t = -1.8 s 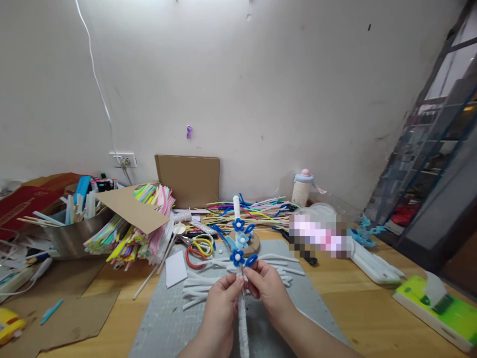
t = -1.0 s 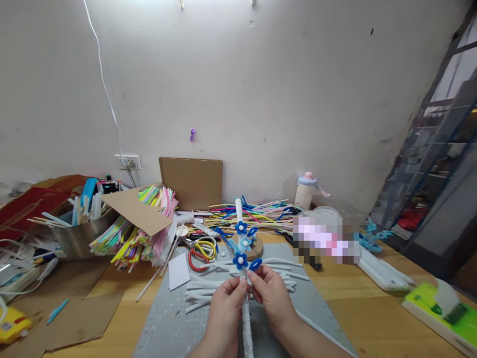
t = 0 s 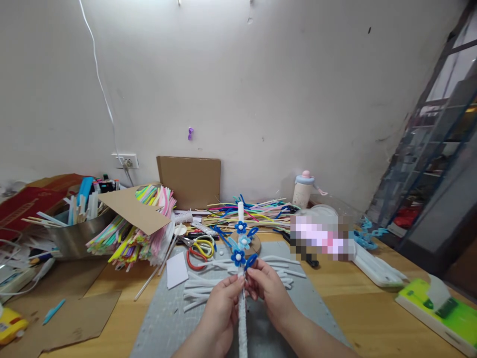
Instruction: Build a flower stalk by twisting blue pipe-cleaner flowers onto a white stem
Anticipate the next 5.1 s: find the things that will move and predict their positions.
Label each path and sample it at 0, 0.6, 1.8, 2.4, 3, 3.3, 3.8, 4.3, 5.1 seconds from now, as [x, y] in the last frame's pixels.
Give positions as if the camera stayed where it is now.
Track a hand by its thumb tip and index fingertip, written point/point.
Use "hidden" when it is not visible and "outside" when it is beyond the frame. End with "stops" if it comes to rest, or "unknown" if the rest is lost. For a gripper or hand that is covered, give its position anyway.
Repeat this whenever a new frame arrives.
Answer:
left hand: [250, 276]/[251, 284] [249, 279]/[247, 282] [254, 281]/[247, 286] [251, 279]/[248, 287] [251, 279]/[249, 286] [250, 278]/[248, 285] [239, 269]/[236, 272] [239, 269]/[237, 275] [241, 271]/[239, 278]
right hand: [246, 268]/[248, 274] [246, 268]/[247, 271] [246, 269]/[248, 273] [245, 268]/[249, 274] [248, 267]/[250, 274] [248, 266]/[250, 275] [234, 292]/[242, 296] [237, 289]/[243, 298] [243, 273]/[245, 285]

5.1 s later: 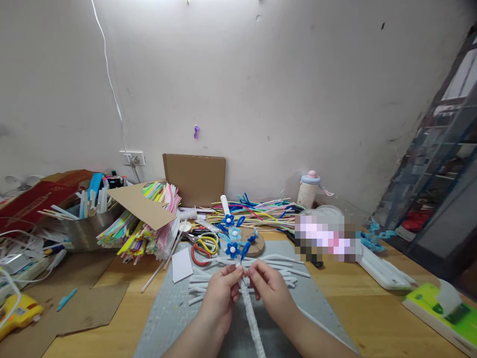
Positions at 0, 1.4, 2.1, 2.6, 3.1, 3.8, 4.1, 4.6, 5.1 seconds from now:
left hand: [246, 267]/[244, 274] [257, 277]/[249, 276] [256, 275]/[247, 276] [254, 274]/[245, 278] [243, 265]/[238, 271] stops
right hand: [248, 269]/[250, 281] [249, 263]/[251, 267] [249, 265]/[250, 268] [250, 264]/[251, 271] [247, 280]/[248, 277] [240, 276]/[237, 284] [240, 275]/[238, 290] [243, 271]/[236, 284] [242, 274]/[239, 290]

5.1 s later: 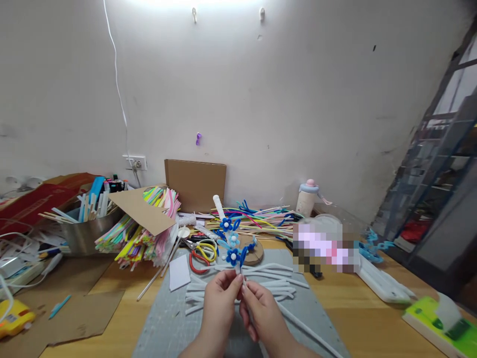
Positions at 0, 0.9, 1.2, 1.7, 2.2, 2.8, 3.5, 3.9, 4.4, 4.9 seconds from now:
white stem with blue flowers: [240, 279] [247, 287] [250, 288] [250, 290] [248, 286] [246, 288] [250, 293] [250, 292] [252, 293] [244, 287]
left hand: [245, 276]/[242, 276] [250, 278]/[253, 284] [255, 284]/[258, 290] [254, 282]/[255, 292] [256, 283]/[252, 292] [253, 279]/[254, 291] [258, 284]/[258, 294] [258, 284]/[257, 294] [259, 287]/[256, 297] [253, 278]/[250, 288]
right hand: [241, 283]/[238, 300] [259, 266]/[256, 261] [253, 277]/[251, 276] [250, 279]/[251, 281] [247, 275]/[248, 280] [248, 274]/[249, 276] [250, 271]/[250, 279] [254, 269]/[253, 277] [256, 266]/[256, 276] [254, 266]/[254, 281]

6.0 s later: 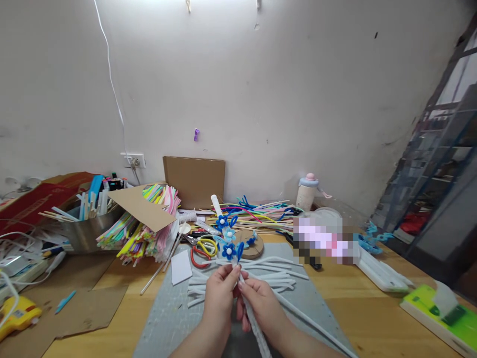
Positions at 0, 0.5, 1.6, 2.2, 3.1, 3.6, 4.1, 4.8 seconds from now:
white stem with blue flowers: [241, 278] [241, 280] [248, 284] [248, 283] [244, 281] [246, 285] [243, 285] [219, 273]
white pipe cleaner: [309, 321] [309, 321] hidden hidden hidden hidden hidden [286, 289]
left hand: [243, 266]/[241, 273] [244, 269]/[244, 276] [253, 276]/[257, 286] [253, 275]/[255, 288] [250, 273]/[251, 286] [250, 273]/[253, 286] [247, 269]/[250, 282] [216, 248]/[215, 250]
right hand: [238, 279]/[237, 299] [238, 282]/[239, 308] [252, 272]/[250, 271] [249, 271]/[250, 274] [246, 267]/[246, 271] [247, 267]/[246, 269] [248, 267]/[248, 270] [256, 266]/[259, 269]

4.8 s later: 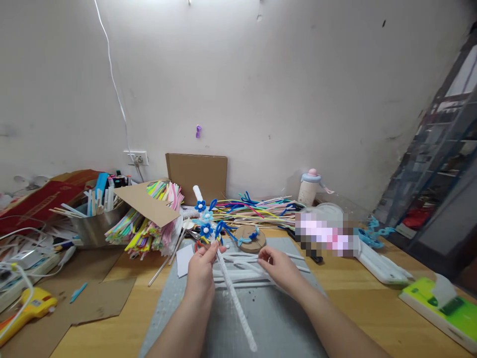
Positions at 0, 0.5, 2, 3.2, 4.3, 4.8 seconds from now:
white stem with blue flowers: [223, 266] [226, 266] [243, 271] [246, 274] stops
white pipe cleaner: [287, 280] [292, 276] [283, 305] [288, 276] [277, 261] [277, 261]
left hand: [219, 241]/[219, 244] [226, 244]/[227, 250] [248, 266]/[248, 265] [253, 266]/[250, 270] stops
right hand: [258, 259]/[261, 262] [256, 256]/[252, 261] [244, 274]/[246, 284] [254, 274]/[253, 280] [254, 268]/[254, 273] [254, 268]/[255, 274]

